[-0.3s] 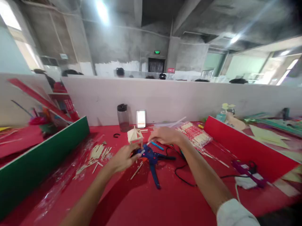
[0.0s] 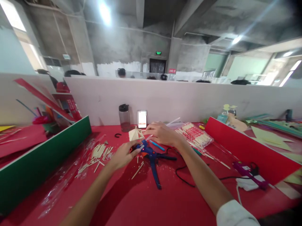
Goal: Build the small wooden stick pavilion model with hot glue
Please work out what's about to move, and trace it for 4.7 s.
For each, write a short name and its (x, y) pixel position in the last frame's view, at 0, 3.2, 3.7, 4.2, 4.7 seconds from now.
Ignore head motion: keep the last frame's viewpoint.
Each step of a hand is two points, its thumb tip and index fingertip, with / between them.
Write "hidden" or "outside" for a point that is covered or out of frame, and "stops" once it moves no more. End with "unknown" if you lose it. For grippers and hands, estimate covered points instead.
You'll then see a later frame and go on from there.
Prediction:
blue hot glue gun with long glue stick: (144, 147) (152, 141) stops
right hand: (149, 138)/(145, 136) (149, 143)/(151, 145) stops

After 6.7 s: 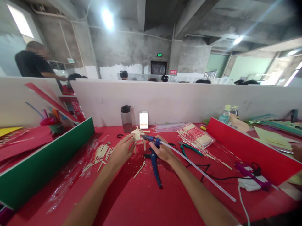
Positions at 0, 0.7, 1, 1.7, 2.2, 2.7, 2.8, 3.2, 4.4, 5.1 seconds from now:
blue hot glue gun with long glue stick: (153, 140) (154, 142) (155, 142) (155, 141) (155, 143) (155, 143) (156, 142) (156, 141) (160, 136) (158, 137)
right hand: (152, 142)/(154, 144) (152, 144)/(157, 146) (153, 144)/(156, 147) (154, 144)/(157, 145) (153, 144)/(156, 147) (152, 145)/(156, 146) (153, 144)/(157, 147) (154, 143)/(157, 145) (171, 132)/(162, 130) (167, 134)/(159, 137)

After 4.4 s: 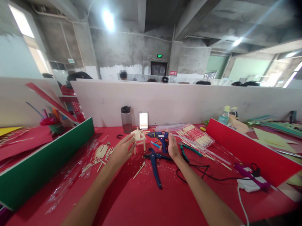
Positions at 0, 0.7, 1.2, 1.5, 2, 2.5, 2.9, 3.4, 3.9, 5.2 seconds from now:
blue hot glue gun with long glue stick: (160, 136) (158, 138) (158, 138) (157, 138) (156, 140) (155, 140) (155, 140) (154, 138) (154, 137) (156, 137)
right hand: (171, 133)/(162, 131) (167, 135)/(159, 138) (156, 141)/(157, 145) (156, 140)/(156, 146) (154, 142)/(154, 145) (153, 142)/(153, 145) (154, 142)/(154, 146) (153, 140)/(153, 141) (152, 140)/(151, 140) (155, 139)/(156, 147)

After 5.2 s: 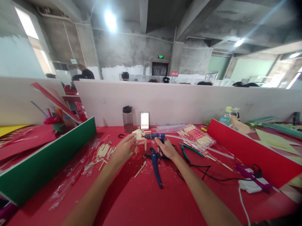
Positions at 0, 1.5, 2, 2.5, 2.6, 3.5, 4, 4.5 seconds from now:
blue hot glue gun with long glue stick: (157, 137) (168, 131) (165, 130) (161, 137) (160, 136) (164, 138) stops
short wooden stick piece: hidden hidden hidden (139, 141) (139, 141) (140, 136) stops
right hand: (156, 138)/(157, 146) (167, 140)/(167, 139) (165, 136)/(167, 134) (162, 140)/(166, 136) (160, 138)/(162, 134) (141, 136)/(141, 136) (139, 137)/(140, 137) (142, 135)/(141, 134)

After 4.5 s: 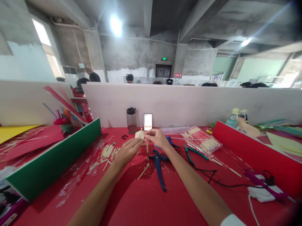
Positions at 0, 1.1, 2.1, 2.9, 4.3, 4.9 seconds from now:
left hand: (138, 146)/(145, 141) (141, 143)/(145, 141) (143, 140)/(142, 140) (139, 141)/(139, 137) stops
right hand: (145, 136)/(145, 136) (145, 135)/(141, 130) stops

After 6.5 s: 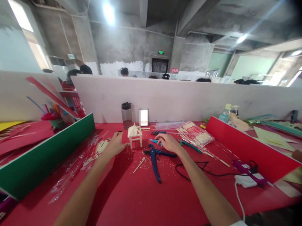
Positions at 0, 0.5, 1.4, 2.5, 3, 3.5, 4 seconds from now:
dark blue cutting shears: (153, 157) (153, 157) (153, 157) (153, 157) (153, 158) (156, 148) (153, 146)
thin wooden stick: (139, 166) (139, 155) (139, 137) (138, 136) (140, 136) (143, 137) (143, 137)
right hand: (160, 140)/(155, 139) (156, 146)/(154, 146) (147, 144)/(144, 144) (152, 143)/(150, 144) (147, 164)/(154, 151) (152, 144)/(150, 140) (150, 143)/(147, 140)

